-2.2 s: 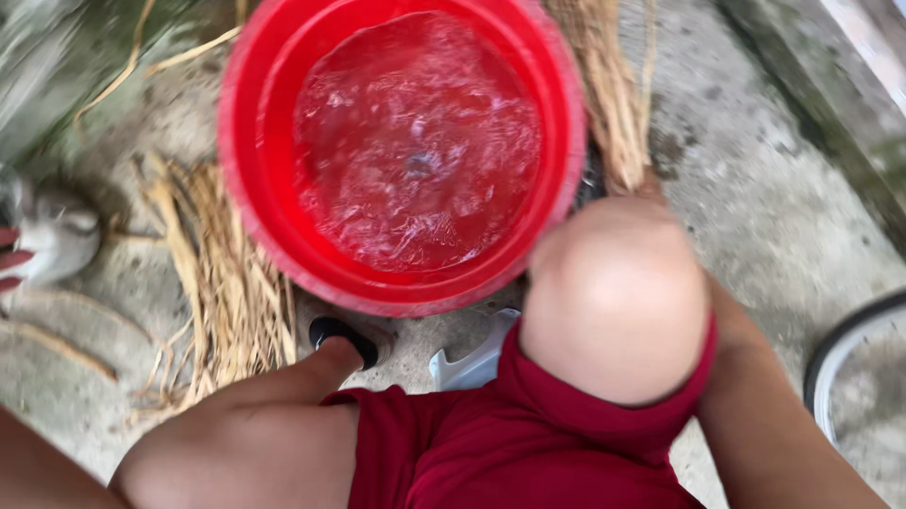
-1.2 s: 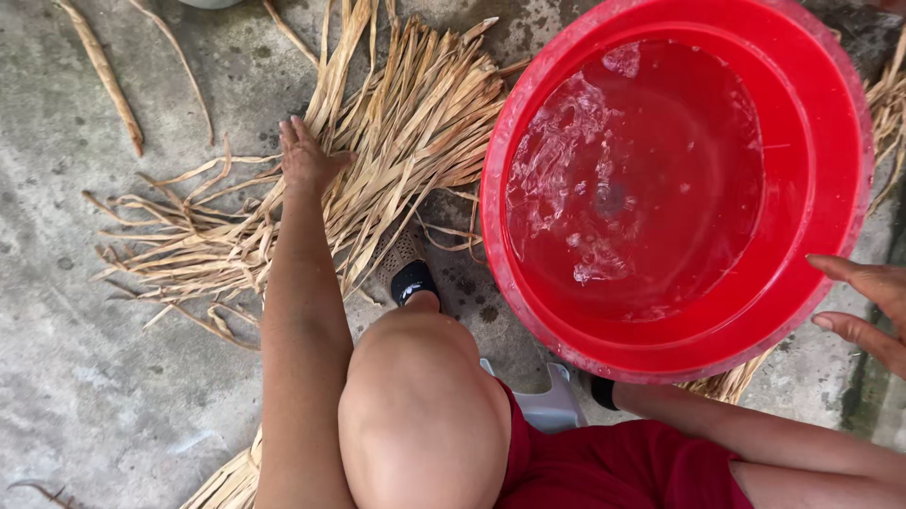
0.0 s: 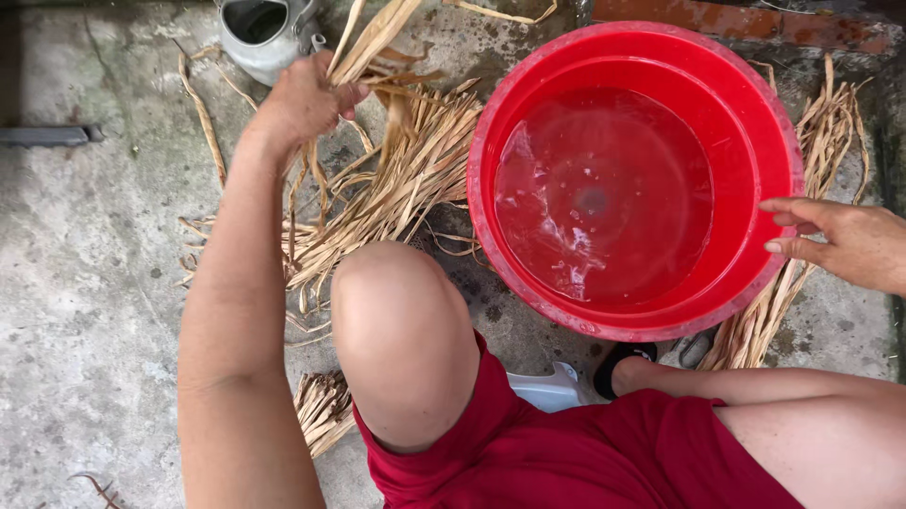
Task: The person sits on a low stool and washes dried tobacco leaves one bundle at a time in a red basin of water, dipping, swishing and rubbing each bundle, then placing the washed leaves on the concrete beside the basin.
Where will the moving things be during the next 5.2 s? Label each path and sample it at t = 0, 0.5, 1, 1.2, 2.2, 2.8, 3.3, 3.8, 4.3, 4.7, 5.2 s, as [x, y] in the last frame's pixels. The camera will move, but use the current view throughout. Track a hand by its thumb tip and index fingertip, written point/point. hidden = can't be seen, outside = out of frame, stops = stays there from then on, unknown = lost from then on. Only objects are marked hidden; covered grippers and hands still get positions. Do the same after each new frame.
bundle of dried tobacco leaves: [344, 73] [556, 43] [522, 151] [503, 132] [523, 172] [589, 189] [618, 189] [587, 180] [592, 178] [619, 237] [572, 186]
left hand: [367, 94]/[352, 94] [550, 52]/[504, 70] [546, 130]/[553, 75] [518, 210]/[498, 204] [564, 221]/[574, 239] [592, 284]/[579, 287] [574, 265]/[563, 266] [574, 245]/[563, 244] [568, 270]/[555, 274] [547, 302]/[538, 289] [550, 272]/[537, 274]
right hand: [769, 249]/[767, 205] [737, 238]/[741, 174] [791, 253]/[807, 219] [708, 218]/[723, 172] [585, 211]/[572, 217] [512, 191]/[510, 167] [545, 158]/[526, 162] [536, 250]/[526, 251] [555, 213]/[552, 220] [645, 193]/[638, 189] [523, 205]/[522, 210]

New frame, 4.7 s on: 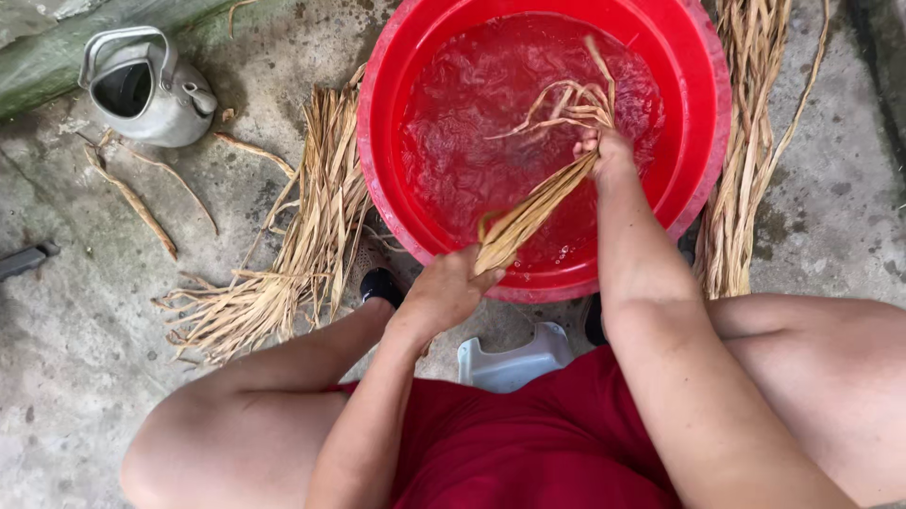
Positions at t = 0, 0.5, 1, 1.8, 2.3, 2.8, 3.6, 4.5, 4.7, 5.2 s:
bundle of dried tobacco leaves: [566, 177] [507, 137] [453, 122] [490, 108] [477, 151] [499, 159] [504, 164] [505, 153] [503, 164] [504, 153]
left hand: [499, 274]/[491, 261] [514, 231]/[505, 237] [426, 218]/[430, 218] [507, 167]/[498, 164] [500, 207]/[494, 212] [505, 216]/[488, 212] [504, 241]/[492, 230] [507, 219]/[487, 212] [522, 241]/[512, 232] [514, 202]/[506, 214]
right hand: [595, 113]/[586, 111] [466, 173]/[469, 177] [625, 98]/[607, 118] [583, 69]/[581, 62] [515, 201]/[513, 201] [515, 202]/[517, 200] [508, 215]/[510, 205] [510, 228]/[511, 218] [515, 238]/[520, 229] [509, 221]/[509, 211]

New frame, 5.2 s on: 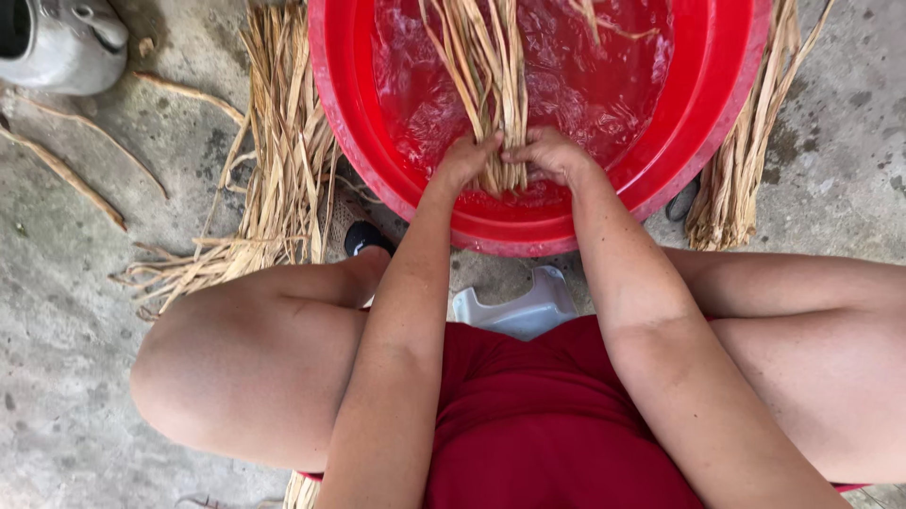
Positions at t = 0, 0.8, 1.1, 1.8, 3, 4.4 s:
bundle of dried tobacco leaves: [488, 78] [492, 54] [495, 54] [512, 42] [511, 25] outside
left hand: [501, 135]/[493, 148] [500, 146]/[506, 166] [524, 171]/[512, 190] [499, 153]/[495, 178] [474, 128]/[464, 116] outside
right hand: [498, 158]/[497, 146] [470, 117]/[485, 94] [481, 95]/[480, 94] [472, 107]/[471, 107] [522, 108]/[520, 115] outside

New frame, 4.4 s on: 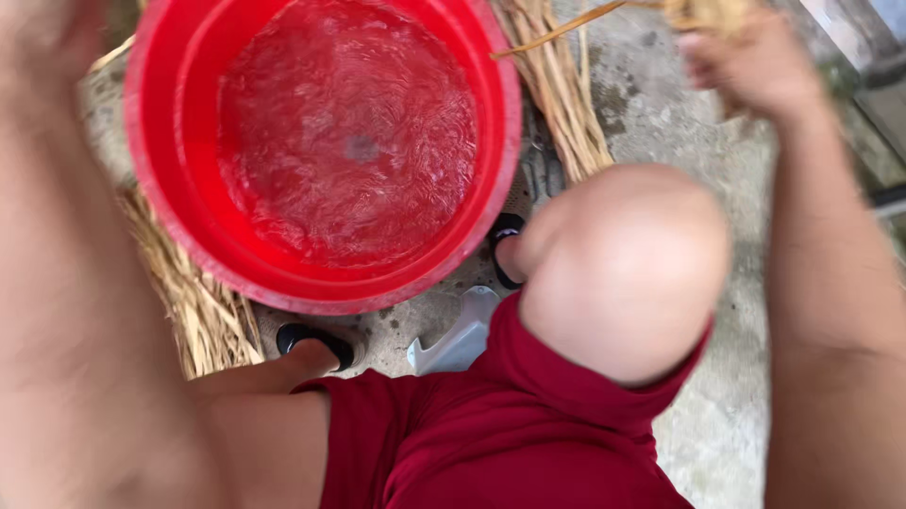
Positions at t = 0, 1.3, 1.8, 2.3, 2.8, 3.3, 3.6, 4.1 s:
bundle of dried tobacco leaves: [708, 17] outside stops
bundle of dried tobacco leaves: hidden hidden hidden hidden hidden hidden [227, 286] [253, 272]
single dried leaf strand: hidden hidden [142, 62] hidden hidden hidden [134, 291] [152, 313]
left hand: outside [94, 233]/[70, 210] [196, 168]/[181, 153] [237, 73]/[212, 45] [188, 85]/[159, 73] outside [248, 320]/[225, 316] [278, 284]/[231, 279]
right hand: [695, 47]/[699, 48] [518, 2]/outside outside outside outside outside outside outside

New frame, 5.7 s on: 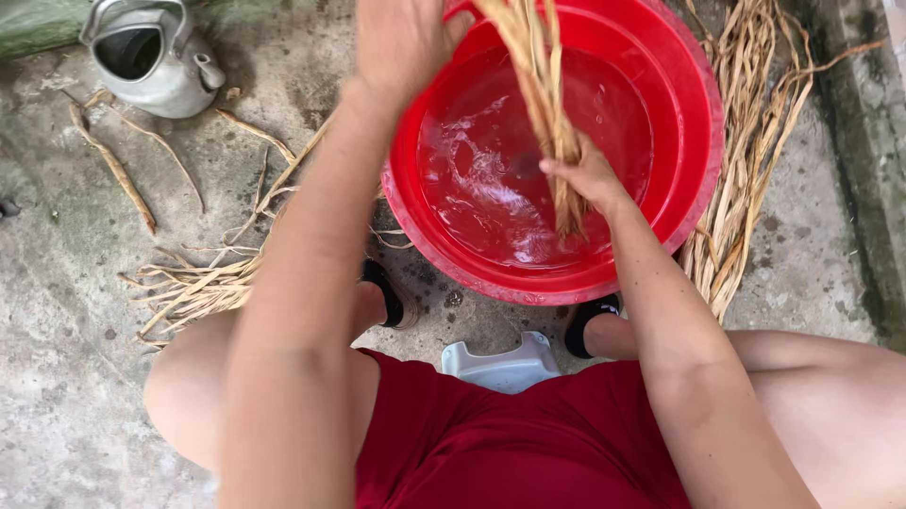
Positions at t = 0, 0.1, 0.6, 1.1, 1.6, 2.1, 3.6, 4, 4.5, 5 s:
bundle of dried tobacco leaves: [538, 85] [531, 113] [509, 131] [491, 117] [499, 119] [486, 121] [521, 179] [554, 205] [504, 209] [529, 222]
left hand: [462, 34]/outside [472, 90]/[464, 66] [513, 194]/[509, 205] [509, 184]/[529, 190] [505, 182]/[521, 190] [496, 179]/[488, 173] [536, 180]/[534, 191] [571, 273]/[575, 272] [514, 176]/[534, 185] [536, 194]/[543, 193]
right hand: [551, 156]/[575, 128] [570, 166]/[597, 154] [535, 201]/[547, 207] [517, 181]/[516, 182] [508, 189]/[503, 196] [520, 194]/[518, 197] [530, 183]/[528, 192] [541, 180]/[547, 195] [521, 168]/[514, 179] [538, 174]/[537, 178]

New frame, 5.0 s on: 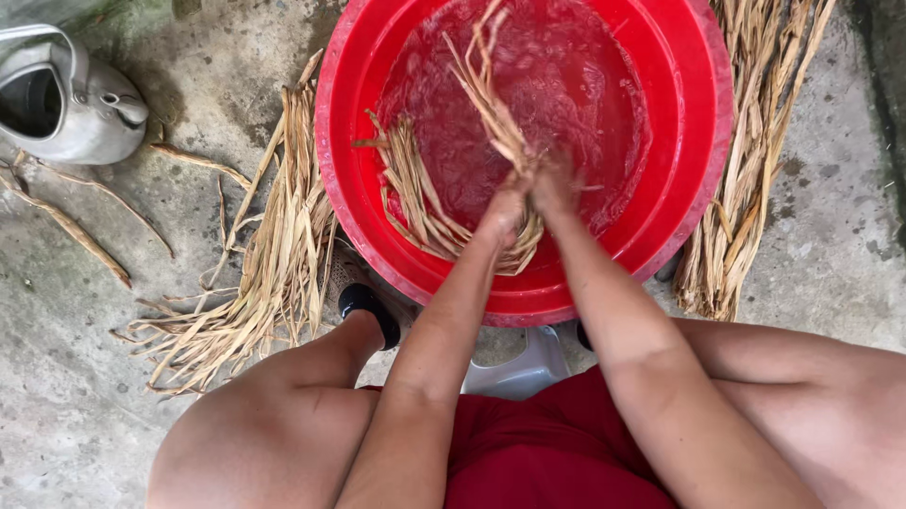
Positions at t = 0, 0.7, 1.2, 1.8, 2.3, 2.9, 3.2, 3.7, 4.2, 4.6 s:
bundle of dried tobacco leaves: [521, 198] [528, 217] [565, 90] [520, 94] [534, 100] [489, 103] [512, 140] [527, 146] stops
left hand: [524, 167]/[532, 161] [581, 198]/[582, 207] [521, 11]/outside [489, 169]/[490, 175] [498, 188]/[507, 196] [461, 147]/[489, 159] [502, 184]/[502, 181] [508, 210]/[508, 211] [505, 200]/[500, 206] [508, 223]/[498, 221]
right hand: [522, 147]/[523, 147] [563, 116]/[553, 142] unknown

